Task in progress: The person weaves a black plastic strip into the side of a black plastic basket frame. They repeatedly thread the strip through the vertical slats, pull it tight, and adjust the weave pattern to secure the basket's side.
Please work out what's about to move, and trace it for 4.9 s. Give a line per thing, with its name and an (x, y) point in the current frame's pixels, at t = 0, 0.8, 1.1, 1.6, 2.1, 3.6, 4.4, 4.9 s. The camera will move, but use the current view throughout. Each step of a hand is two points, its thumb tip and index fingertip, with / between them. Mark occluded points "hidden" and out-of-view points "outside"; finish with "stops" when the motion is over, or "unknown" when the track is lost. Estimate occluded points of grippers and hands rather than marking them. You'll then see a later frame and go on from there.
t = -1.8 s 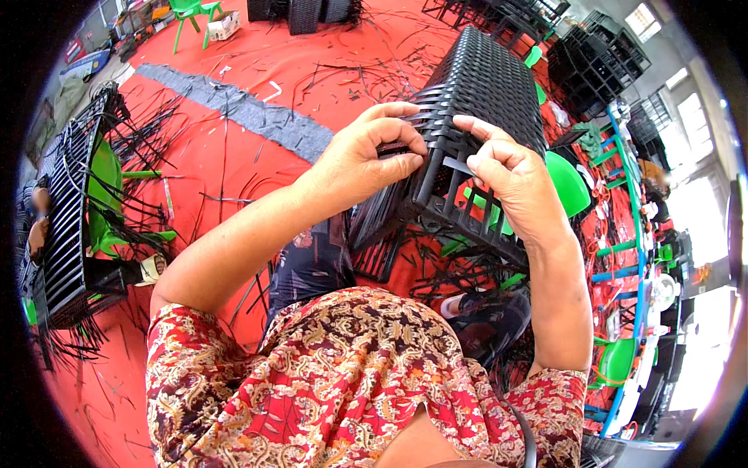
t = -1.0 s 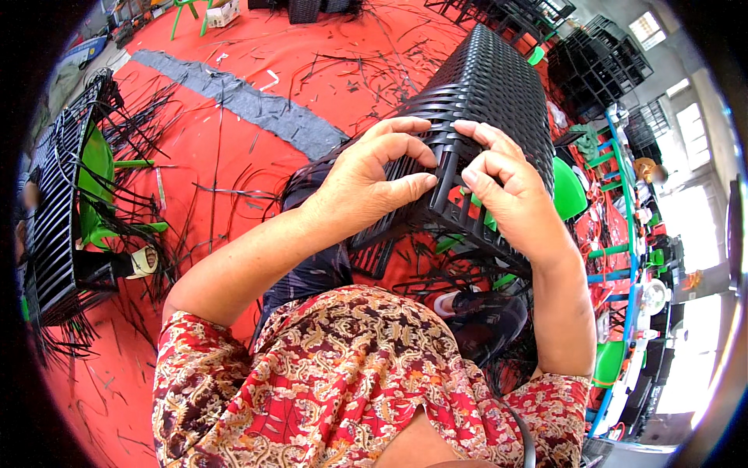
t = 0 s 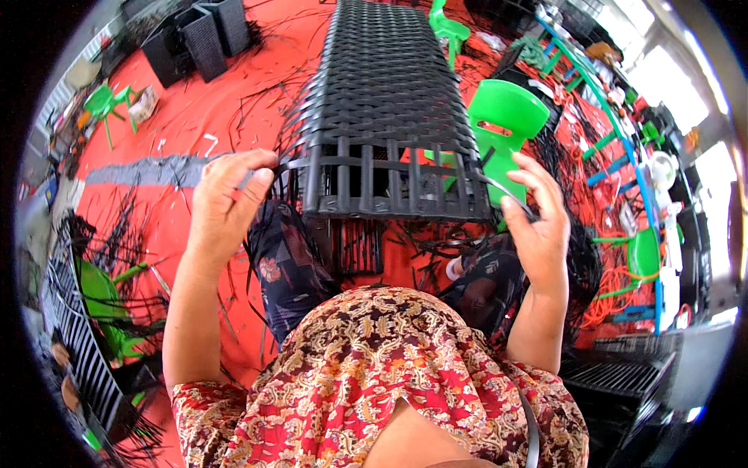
black woven basket frame: (386, 123) (386, 123) (386, 123) (386, 123) (386, 123) (348, 105) (334, 112) (340, 98)
long black plastic strip: (392, 166) (397, 170) (387, 170) (344, 167) (337, 166) (418, 149) (393, 166) (390, 158)
left hand: (267, 175)/(268, 159) (249, 181)/(253, 172) (267, 184)/(267, 176) (175, 168)/(172, 163) (166, 227)/(166, 214) (402, 147)/(422, 123) (362, 174)/(385, 150) (350, 181)/(383, 151)
right hand: (507, 202)/(514, 177) (487, 188)/(488, 173) (477, 182)/(475, 169) (456, 172)/(467, 167) (456, 168)/(465, 162) (428, 155)/(426, 147) (402, 194)/(396, 186) (412, 187)/(397, 169)

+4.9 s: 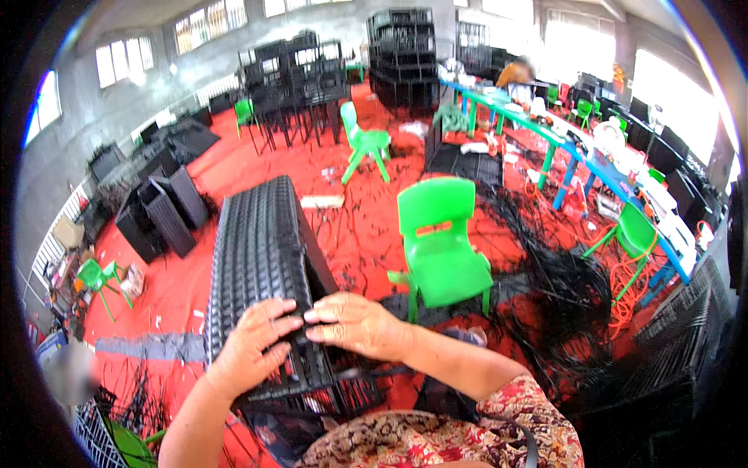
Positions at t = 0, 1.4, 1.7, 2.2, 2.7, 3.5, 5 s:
black woven basket frame: (267, 281) (264, 306) (269, 311) (267, 315) (272, 316) (272, 309) (270, 298)
long black plastic strip: (304, 328) (356, 379) (354, 355) (326, 376) (326, 376) (340, 354) (354, 298)
left hand: (287, 350)/(298, 323) (323, 336)/(331, 331) (304, 346)/(318, 343) (300, 361)/(314, 354) (302, 361)/(315, 353) (321, 347)/(324, 348) (340, 339)/(336, 331)
right hand: (330, 341)/(311, 334) (412, 433)/(401, 434) (369, 358)/(365, 373) (336, 370)/(330, 385) (335, 371)/(329, 386) (347, 351)/(349, 358) (390, 298)/(380, 287)

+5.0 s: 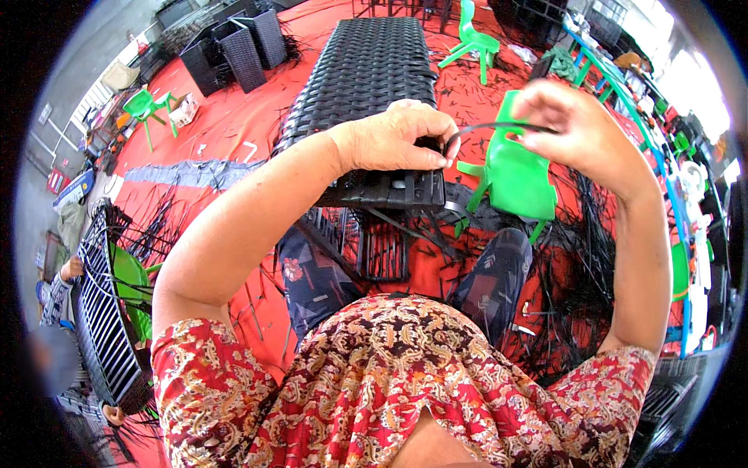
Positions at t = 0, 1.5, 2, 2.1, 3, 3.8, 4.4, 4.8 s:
black woven basket frame: (372, 108) (344, 112) (347, 116) (347, 115) (355, 110) (361, 111) (370, 108) (348, 116)
long black plastic strip: (485, 125) (492, 125) (515, 169) (516, 168) (538, 145) (521, 158) (519, 170) (510, 176)
left hand: (444, 167)/(443, 157) (462, 158)/(471, 149) (453, 158)/(461, 146) (453, 155)/(459, 143) (464, 149)/(466, 142) (477, 160)/(475, 153) (475, 155)/(475, 146) (440, 157)/(437, 147)
right hand: (528, 138)/(521, 123) (456, 158)/(448, 148) (470, 156)/(461, 147) (472, 152)/(463, 143) (498, 153)/(485, 147) (470, 155)/(455, 152) (479, 147)/(459, 144) (633, 220)/(629, 215)

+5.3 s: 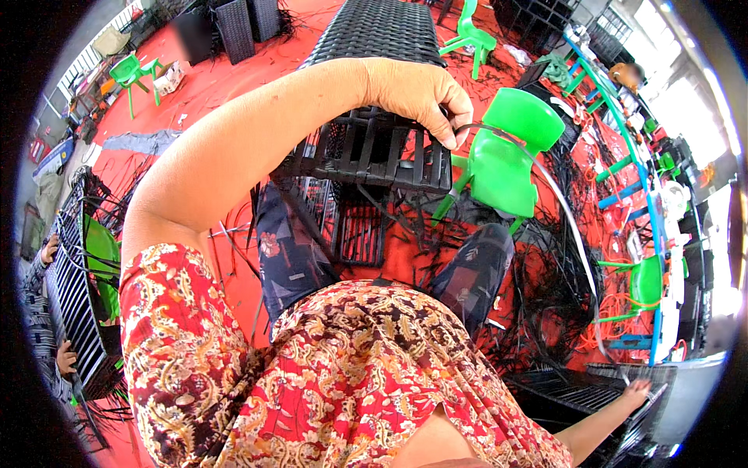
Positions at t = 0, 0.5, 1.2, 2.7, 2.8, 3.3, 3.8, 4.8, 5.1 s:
black woven basket frame: (376, 94) (388, 80) (403, 76) (408, 87) (408, 87) (408, 87) (412, 83) (412, 89) (414, 89)
long black plastic strip: (561, 205) (521, 152) (527, 168) (527, 190) (524, 229) (556, 191) (512, 156) (476, 153) (469, 157)
left hand: (446, 151)/(450, 148) (480, 127)/(481, 125) (493, 102)/(499, 127) (535, 219)/(530, 244) (538, 242)/(531, 260) (429, 183)/(448, 171) (432, 158)/(432, 148) (445, 164)/(443, 149) (444, 164)/(445, 150)
right hand: (649, 383)/(647, 379) (606, 198)/(598, 159) (562, 239)/(566, 204) (580, 220)/(537, 167) (548, 228)/(520, 206) (564, 197)/(553, 210) (523, 164)/(528, 166) (494, 169)/(498, 165) (487, 168)/(496, 164)

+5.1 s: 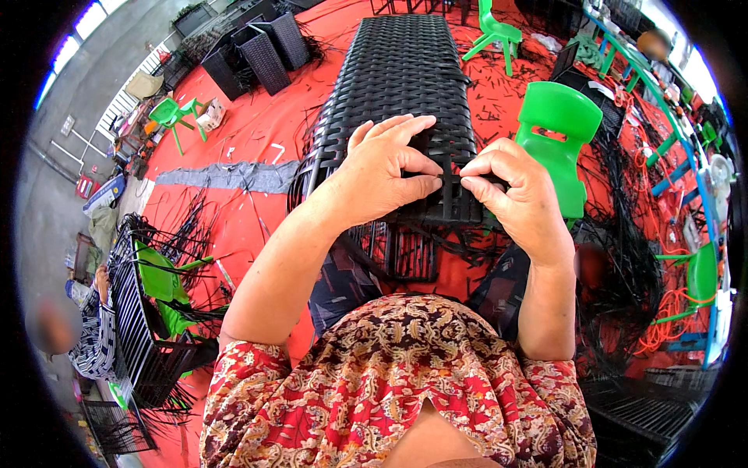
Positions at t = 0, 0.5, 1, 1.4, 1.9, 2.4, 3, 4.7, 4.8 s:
long black plastic strip: (451, 175) (451, 174) (519, 182) (496, 182) (475, 177) (483, 179) (480, 181) (451, 176) (453, 177)
left hand: (429, 186)/(432, 171) (430, 177)/(433, 172) (418, 162)/(426, 154) (432, 172)/(440, 161) (440, 185)/(444, 171) (438, 183)/(443, 167) (440, 184)/(449, 163) (429, 180)/(432, 168) (430, 180)/(434, 166)
right hand: (469, 184)/(476, 179) (470, 186)/(475, 172) (536, 192)/(541, 186) (512, 191)/(518, 190) (497, 179)/(502, 179) (505, 189)/(509, 186) (500, 170)/(504, 165) (459, 167)/(479, 174) (459, 168)/(479, 175)

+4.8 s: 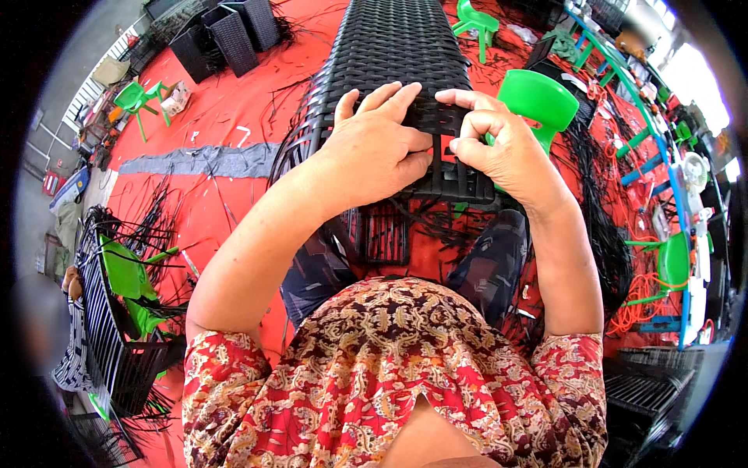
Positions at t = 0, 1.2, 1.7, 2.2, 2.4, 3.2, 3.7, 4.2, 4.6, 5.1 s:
black woven basket frame: (397, 99) (392, 98) (392, 98) (395, 99) (397, 96) (394, 96) (393, 94) (397, 94) (372, 99) (375, 104)
long black plastic strip: (444, 154) (443, 143) (406, 129) (400, 133) (411, 141) (373, 114) (373, 134) (372, 132) (322, 124) (341, 134)
left hand: (419, 157)/(422, 143) (399, 138)/(400, 134) (382, 120)/(383, 115) (369, 145)/(371, 135) (378, 154)/(383, 144) (349, 128)/(350, 125) (352, 145)/(356, 129) (356, 141)/(361, 130) (310, 122)/(315, 121) (338, 160)/(334, 148)
right hand: (453, 145)/(472, 153) (484, 154)/(486, 146) (462, 135)/(458, 116) (412, 125)/(427, 129) (419, 134)/(436, 138) (379, 118)/(383, 128) (382, 130)/(397, 139) (379, 134)/(401, 133) (343, 122)/(344, 114) (344, 114)/(366, 126)

